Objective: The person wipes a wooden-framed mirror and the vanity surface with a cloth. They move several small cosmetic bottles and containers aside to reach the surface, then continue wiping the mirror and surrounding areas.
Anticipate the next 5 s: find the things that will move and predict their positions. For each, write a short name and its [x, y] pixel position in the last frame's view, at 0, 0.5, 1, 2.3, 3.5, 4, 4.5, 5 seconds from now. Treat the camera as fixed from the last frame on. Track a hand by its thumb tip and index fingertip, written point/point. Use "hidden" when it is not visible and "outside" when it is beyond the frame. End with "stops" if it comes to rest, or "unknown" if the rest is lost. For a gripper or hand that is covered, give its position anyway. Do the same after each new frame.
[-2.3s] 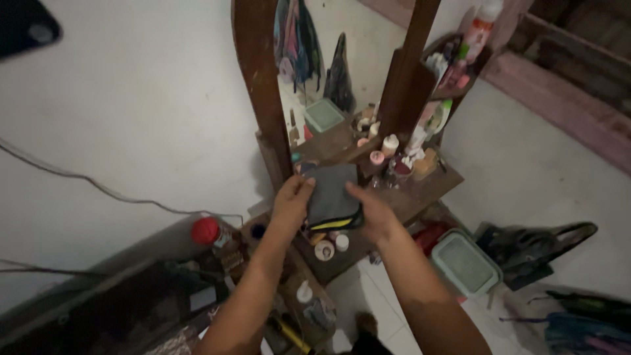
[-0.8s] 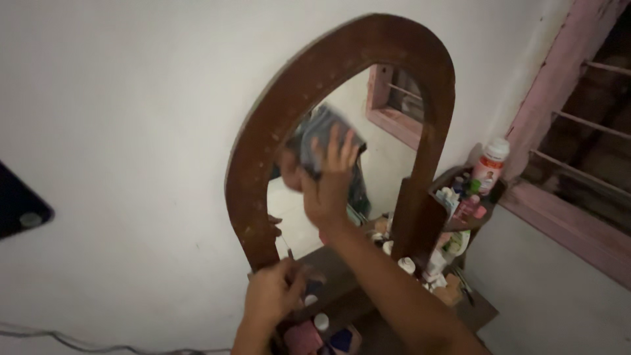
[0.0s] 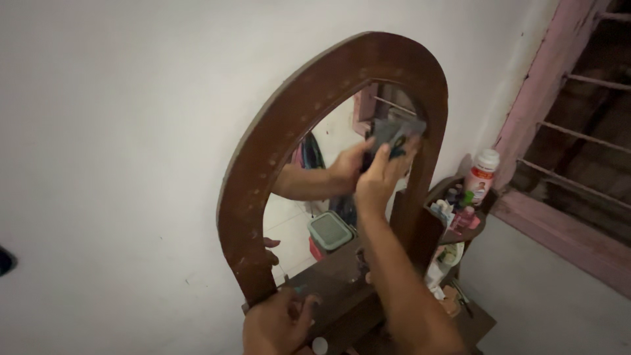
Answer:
gray cleaning cloth: [396, 138] [338, 135] [342, 212] [329, 221] [310, 213] [389, 204] [350, 151] [306, 239]
left hand: [313, 301]/[298, 304] [311, 302]/[299, 298] [312, 302]/[297, 299] [309, 302]/[299, 308] [309, 305]/[303, 302] [311, 303]/[303, 303] [312, 307]/[302, 307] [310, 317]/[304, 308]
right hand: [385, 149]/[402, 137] [314, 160]/[330, 117] [325, 236]/[351, 200] [311, 250]/[316, 222] [293, 245]/[301, 211] [372, 227]/[398, 209] [339, 174]/[363, 143] [290, 280]/[293, 239]

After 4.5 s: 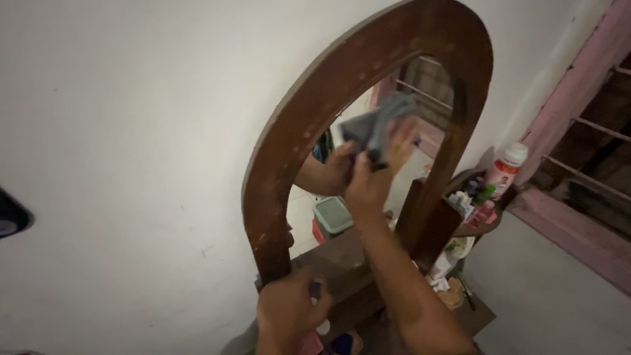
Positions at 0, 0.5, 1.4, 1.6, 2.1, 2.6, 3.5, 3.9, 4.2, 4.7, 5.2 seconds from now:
gray cleaning cloth: [381, 129] [321, 217] [411, 151] [382, 130] [311, 215] [360, 234] [325, 225] [351, 244] [399, 217] [428, 111] [332, 183]
left hand: [325, 285]/[315, 284] [323, 294]/[316, 285] [322, 291]/[316, 286] [320, 289]/[318, 281] [303, 293]/[309, 287] [311, 292]/[306, 292] [312, 293]/[307, 291] [314, 291]/[308, 290] stops
right hand: [366, 152]/[395, 122] [301, 257]/[309, 216] [403, 160]/[406, 154] [364, 156]/[395, 125] [289, 253]/[289, 217] [337, 252]/[350, 232] [301, 251]/[322, 223] [328, 262]/[347, 239] [389, 219]/[404, 218] [414, 129]/[446, 109] [306, 216]/[316, 179]

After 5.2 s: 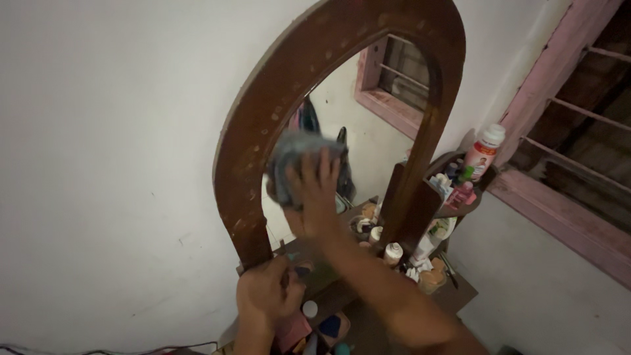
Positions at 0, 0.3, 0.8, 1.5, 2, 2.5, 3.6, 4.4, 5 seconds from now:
gray cleaning cloth: [307, 168] [332, 198] [389, 165] [322, 128] [377, 175] [405, 133] [316, 150] [392, 180] [326, 120]
left hand: [296, 275]/[289, 273] [296, 270]/[289, 275] [295, 273]/[288, 276] [298, 272]/[294, 269] [298, 273]/[289, 276] [298, 274]/[290, 277] [295, 274]/[292, 269] [299, 271]/[289, 273] [283, 270]/[281, 266]
right hand: [282, 201]/[290, 164] [315, 232]/[325, 198] [378, 170]/[408, 155] [309, 140]/[330, 106] [367, 181]/[397, 167] [405, 132]/[414, 134] [304, 168]/[312, 133] [399, 177]/[400, 182] [312, 140]/[333, 118]

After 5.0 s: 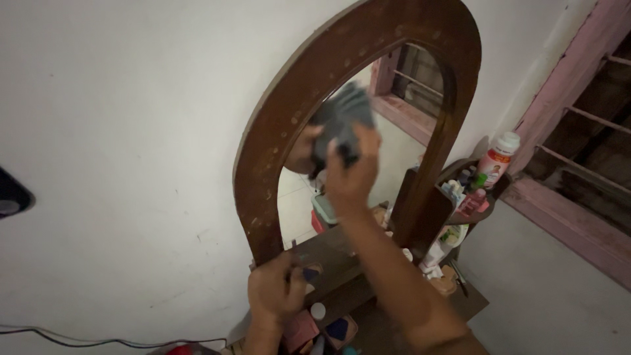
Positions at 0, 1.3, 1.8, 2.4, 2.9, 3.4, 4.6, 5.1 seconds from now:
gray cleaning cloth: [347, 122] [385, 209] [400, 131] [300, 198] [314, 238] [375, 218] [300, 230] [346, 227]
left hand: [298, 269]/[297, 265] [292, 268]/[293, 265] [293, 269]/[294, 267] [286, 270]/[289, 267] [286, 268]/[289, 267] [290, 268]/[291, 266] [277, 274]/[283, 267] [279, 274]/[286, 266]
right hand: [333, 141]/[354, 120] [392, 209]/[397, 201] [399, 138]/[413, 126] [293, 231]/[290, 204] [312, 267]/[306, 245] [377, 222]/[387, 216] [294, 260]/[282, 240] [339, 248]/[340, 224]

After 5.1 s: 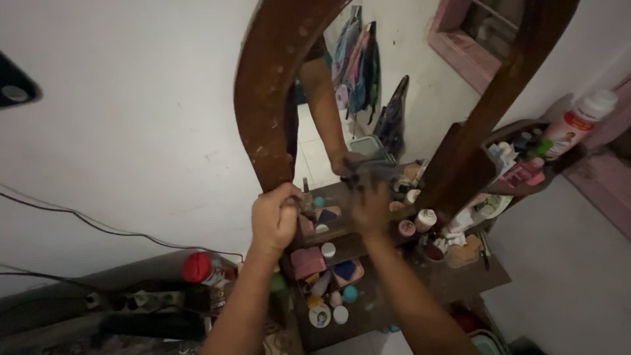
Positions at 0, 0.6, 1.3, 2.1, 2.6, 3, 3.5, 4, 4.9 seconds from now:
gray cleaning cloth: [371, 174] [442, 109] [316, 112] [384, 169] [450, 127] [466, 48] [350, 117] [339, 165] [433, 148]
left hand: [290, 203]/[299, 198] [319, 210]/[314, 203] [306, 205]/[304, 206] [306, 199]/[304, 202] [307, 200]/[306, 199] [309, 204]/[308, 206] [316, 202]/[308, 206] [314, 205]/[311, 207] [311, 203]/[309, 207]
right hand: [359, 194]/[365, 169] [442, 117]/[441, 115] [308, 156]/[294, 121] [369, 189]/[380, 170] [448, 127]/[457, 124] [428, 57]/[460, 27] [322, 158]/[327, 128] [324, 204]/[321, 180] [421, 150]/[437, 144]

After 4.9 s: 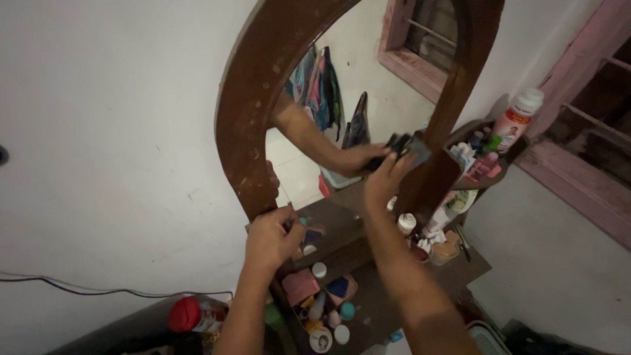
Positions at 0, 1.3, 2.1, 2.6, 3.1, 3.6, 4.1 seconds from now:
gray cleaning cloth: [402, 153] [314, 129] [389, 150] [424, 94] [403, 32] [323, 99] [336, 161]
right hand: [393, 156]/[405, 149] [294, 170]/[294, 136] [369, 162]/[397, 142] [417, 97]/[443, 78] [379, 44]/[407, 6] [296, 134]/[305, 95] [316, 190]/[325, 163]

